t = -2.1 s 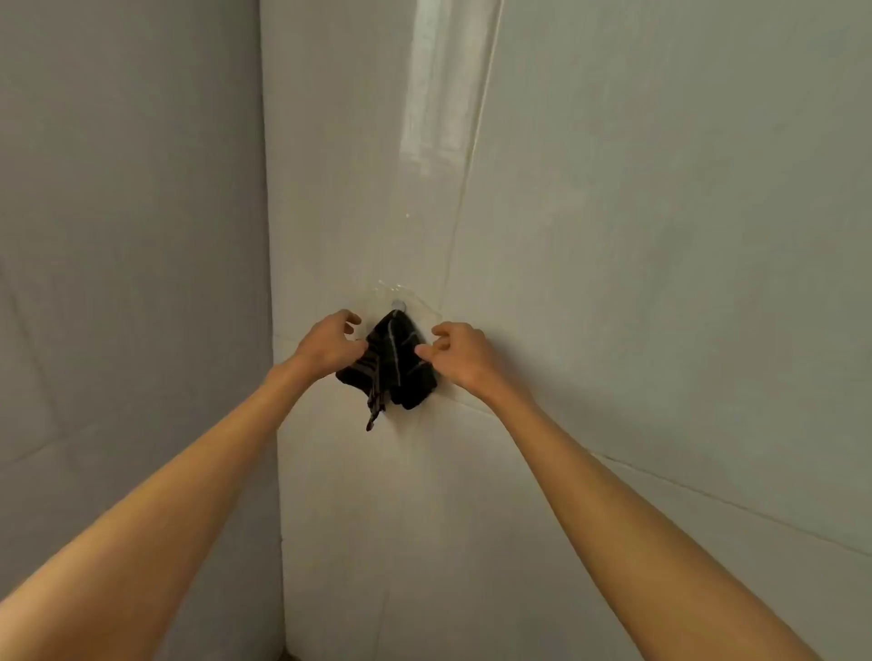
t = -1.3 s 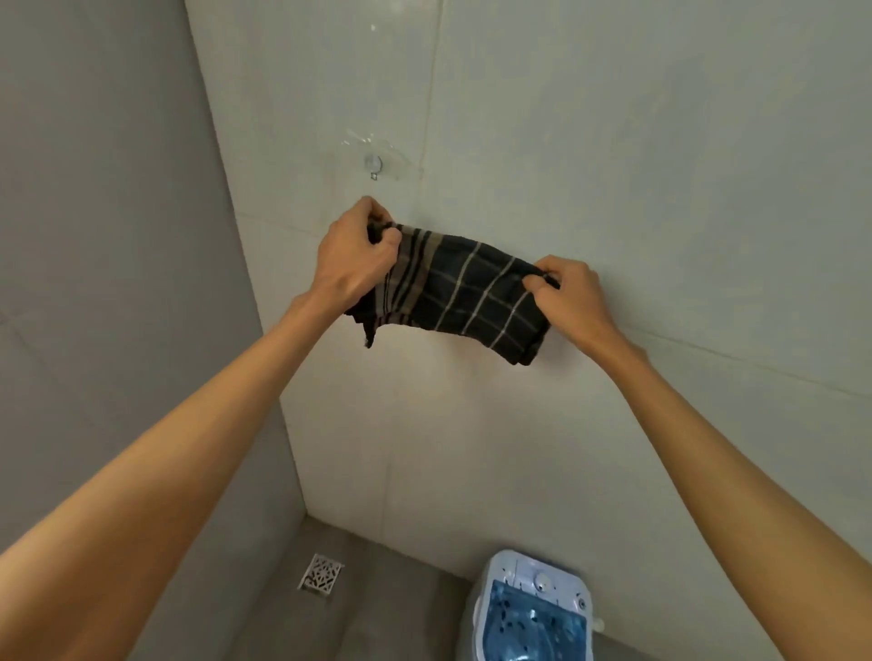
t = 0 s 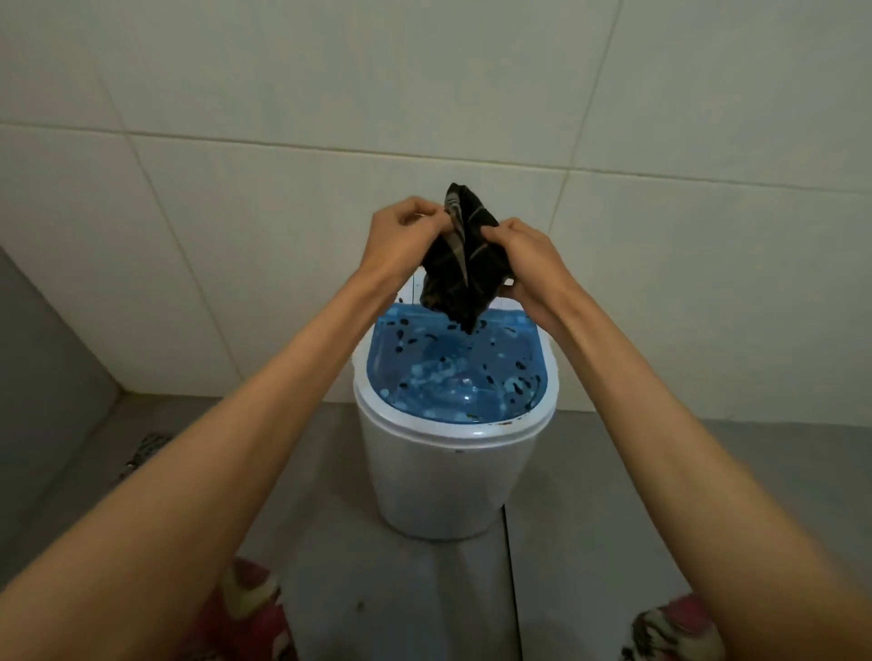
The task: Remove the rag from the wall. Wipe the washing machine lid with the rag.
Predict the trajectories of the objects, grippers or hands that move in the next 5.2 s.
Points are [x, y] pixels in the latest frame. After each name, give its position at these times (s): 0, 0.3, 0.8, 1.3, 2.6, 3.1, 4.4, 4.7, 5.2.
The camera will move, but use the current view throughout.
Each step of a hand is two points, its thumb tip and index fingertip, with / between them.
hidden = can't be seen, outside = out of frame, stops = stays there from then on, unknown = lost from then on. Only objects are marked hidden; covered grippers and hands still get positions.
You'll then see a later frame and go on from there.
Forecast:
dark plaid rag: [463, 259] [476, 299] [479, 356] [450, 402] [507, 318] [482, 371] [513, 368] [510, 316] [508, 288]
left hand: [446, 225]/[453, 221] [537, 264]/[496, 231] [456, 325]/[477, 301] [420, 405]/[387, 337] [401, 419]/[374, 342] stops
right hand: [482, 231]/[483, 243] [573, 185]/[485, 257] [508, 329]/[515, 283] [441, 382]/[481, 330] [495, 315]/[539, 303] [456, 372]/[491, 338] [499, 371]/[556, 357] [504, 316]/[546, 309] [511, 288]/[530, 287]

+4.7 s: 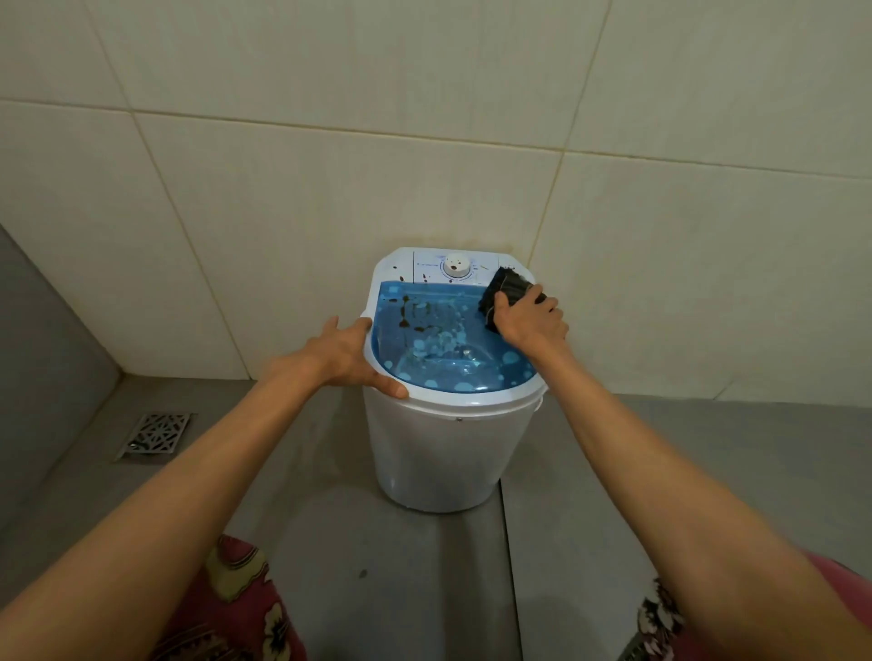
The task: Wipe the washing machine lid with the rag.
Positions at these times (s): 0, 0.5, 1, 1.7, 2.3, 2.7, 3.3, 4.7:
dark plaid rag: [508, 294] [506, 268] [513, 339] [495, 267] [507, 293] [505, 333] [501, 267] [431, 332]
left hand: [405, 391]/[374, 319] [406, 394]/[376, 321] [405, 392]/[372, 318] [404, 393]/[375, 319] [405, 393]/[375, 316] [407, 391]/[383, 306] [404, 393]/[380, 304] [473, 341]/[438, 302]
right hand: [502, 294]/[542, 288] [509, 267]/[526, 267] [497, 342]/[540, 326] [484, 261]/[497, 248] [504, 293]/[525, 283] [482, 335]/[506, 307] [491, 261]/[514, 254] [514, 321]/[539, 311]

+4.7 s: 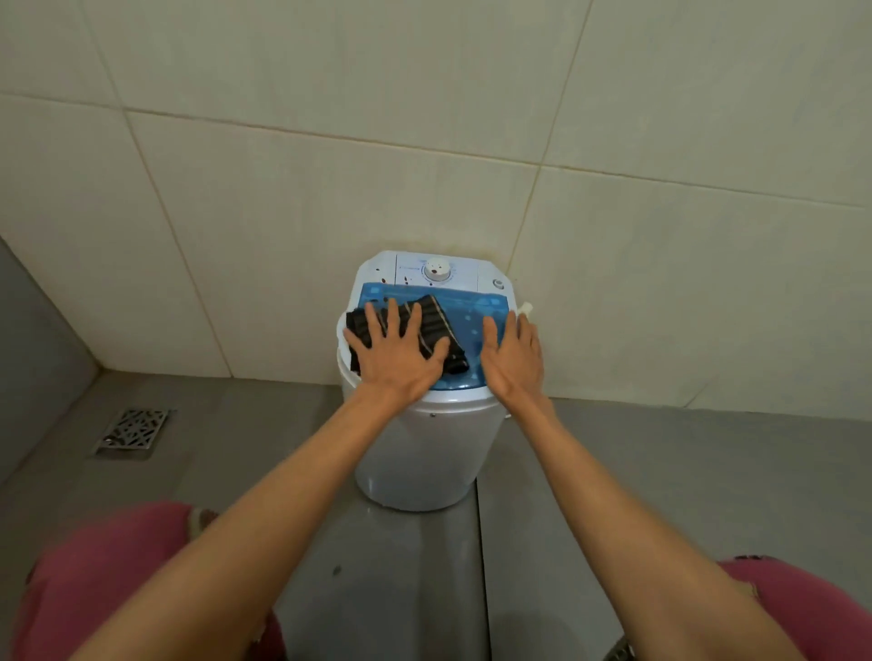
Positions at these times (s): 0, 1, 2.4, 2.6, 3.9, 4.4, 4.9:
dark plaid rag: [409, 331] [374, 273] [448, 269] [443, 271] [403, 300] [396, 274] [403, 281]
left hand: [448, 340]/[416, 303] [377, 269]/[352, 271] [463, 259]/[456, 247] [459, 256]/[444, 253] [410, 294]/[413, 276] [405, 266]/[397, 248] [420, 279]/[413, 254]

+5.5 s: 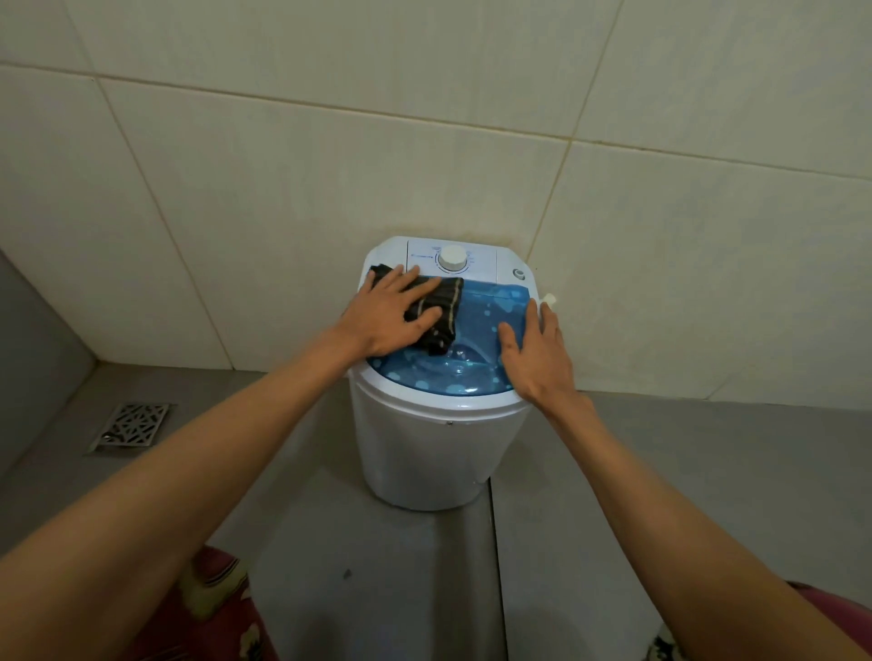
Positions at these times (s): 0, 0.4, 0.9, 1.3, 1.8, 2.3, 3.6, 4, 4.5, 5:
dark plaid rag: [422, 308] [388, 284] [490, 372] [475, 358] [490, 280] [503, 297] [490, 306] [457, 236] [441, 264] [438, 255]
left hand: [437, 309]/[434, 275] [385, 283]/[365, 261] [507, 351]/[506, 315] [404, 365]/[386, 308] [401, 387]/[374, 295] stops
right hand: [504, 323]/[534, 298] [504, 322]/[533, 299] [526, 298]/[542, 287] [450, 347]/[459, 313] [479, 270]/[494, 250] [504, 289]/[535, 273] [453, 310]/[470, 284] [432, 242]/[445, 228] [453, 257]/[451, 241] [437, 259]/[439, 237]

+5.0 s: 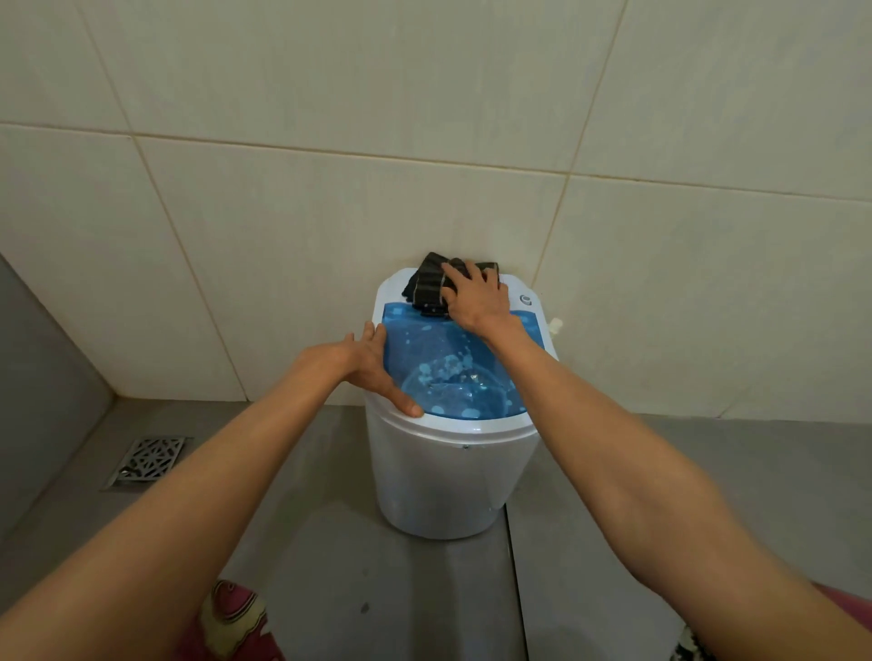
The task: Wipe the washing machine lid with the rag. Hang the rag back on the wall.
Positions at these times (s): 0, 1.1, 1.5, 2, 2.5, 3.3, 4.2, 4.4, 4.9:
dark plaid rag: [447, 285] [441, 331] [450, 317] [436, 357] [518, 362] [481, 381] [574, 239] [548, 252] [490, 260]
left hand: [417, 410]/[384, 322] [415, 412]/[383, 323] [415, 413]/[383, 323] [418, 414]/[390, 338] [421, 415]/[383, 364] [375, 446]/[369, 362] [600, 300]/[554, 252] [549, 237]/[546, 244] [519, 170]/[488, 190]
right hand: [446, 289]/[447, 268] [445, 330]/[434, 316] [453, 315]/[447, 304] [426, 363]/[429, 336] [477, 389]/[519, 349] [471, 416]/[475, 374] [594, 191]/[562, 215] [627, 169]/[571, 221] [531, 277]/[525, 233]

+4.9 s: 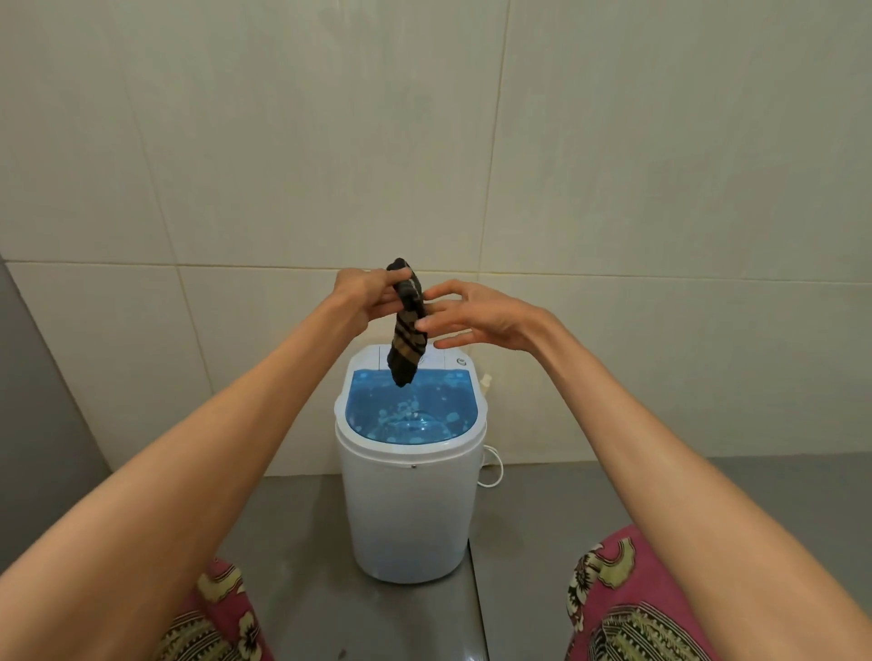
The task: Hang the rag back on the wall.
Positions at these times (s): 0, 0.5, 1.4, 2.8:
dark plaid rag: [407, 323] [432, 307] [392, 284] outside
left hand: [415, 274]/[404, 285] [445, 276]/[440, 272] [377, 249]/[378, 260] outside
right hand: [418, 326]/[420, 306] [451, 278]/[442, 281] [417, 256]/[420, 265] outside

